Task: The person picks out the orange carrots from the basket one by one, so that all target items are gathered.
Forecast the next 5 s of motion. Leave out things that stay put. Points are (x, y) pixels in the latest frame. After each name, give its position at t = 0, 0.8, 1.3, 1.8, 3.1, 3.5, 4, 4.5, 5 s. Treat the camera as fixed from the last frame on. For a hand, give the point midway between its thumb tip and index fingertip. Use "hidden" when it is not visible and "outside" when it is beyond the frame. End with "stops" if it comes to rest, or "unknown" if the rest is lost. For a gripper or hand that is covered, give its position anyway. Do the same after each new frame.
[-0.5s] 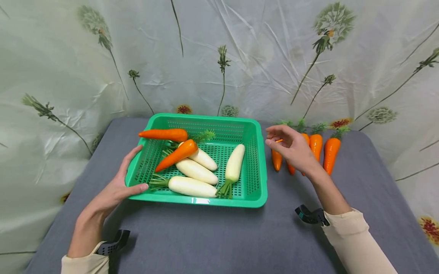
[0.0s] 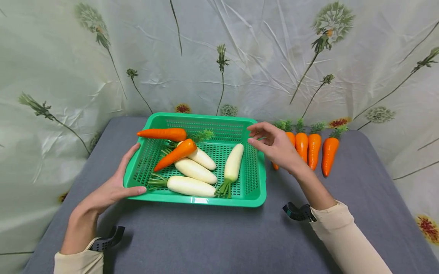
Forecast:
orange carrot: (177, 154) (177, 154) (177, 154) (177, 154) (177, 154) (177, 154) (177, 156) (188, 156) (192, 148)
right hand: (248, 136) (226, 134) (217, 132) (212, 127) (189, 143) (188, 147) (186, 150) (193, 152) (199, 144)

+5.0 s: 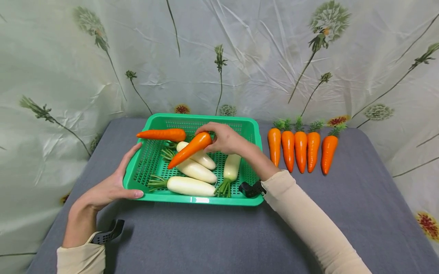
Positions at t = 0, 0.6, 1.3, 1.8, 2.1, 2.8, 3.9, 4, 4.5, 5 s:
orange carrot: (191, 148) (201, 144) (221, 131) (240, 129) (253, 128) (276, 125) (309, 134) (314, 135) (330, 146) (340, 154)
right hand: (198, 144) (202, 131) (231, 118) (248, 112) (261, 110) (290, 109) (323, 119) (328, 120) (342, 130) (349, 137)

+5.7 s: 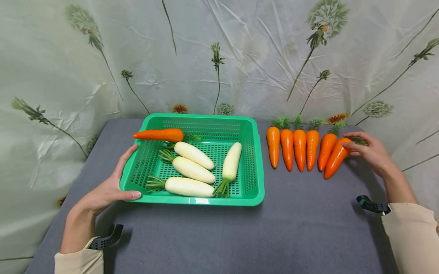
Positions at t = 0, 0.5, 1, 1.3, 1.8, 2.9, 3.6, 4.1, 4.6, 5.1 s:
right hand: (342, 140) (338, 142) (343, 141) (339, 138) (319, 134) (275, 123) (252, 117) (237, 115) (219, 116) (204, 120)

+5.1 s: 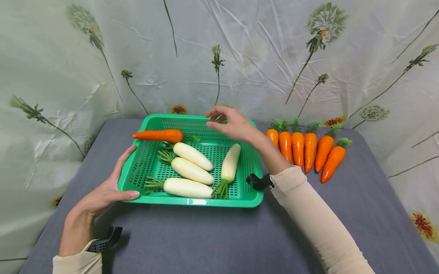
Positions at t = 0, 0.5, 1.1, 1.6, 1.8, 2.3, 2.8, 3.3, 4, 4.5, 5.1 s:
orange carrot: (160, 135) (160, 135) (160, 135) (160, 135) (160, 136) (160, 137) (164, 140) (165, 148) (169, 147) (174, 141) (185, 133)
right hand: (204, 121) (194, 125) (179, 129) (169, 132) (168, 134) (165, 135) (168, 141) (166, 144) (162, 145) (165, 135) (175, 121)

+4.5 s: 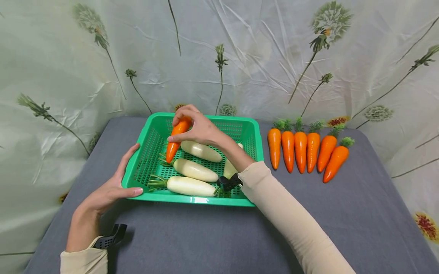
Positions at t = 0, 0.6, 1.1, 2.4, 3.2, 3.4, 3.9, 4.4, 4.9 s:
orange carrot: (177, 139) (188, 132) (204, 129) (256, 128) (285, 130) (295, 132) (322, 138) (342, 152) (352, 162)
right hand: (169, 134) (178, 120) (196, 115) (251, 113) (282, 116) (292, 119) (320, 126) (341, 142) (352, 152)

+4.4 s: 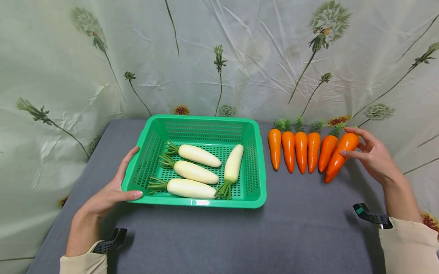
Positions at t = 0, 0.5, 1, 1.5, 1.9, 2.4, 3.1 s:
orange carrot: (342, 152) (353, 162) (350, 166) (348, 167) stops
right hand: (342, 142) (353, 151) (351, 154) (350, 155) (351, 155) (350, 147) (334, 139)

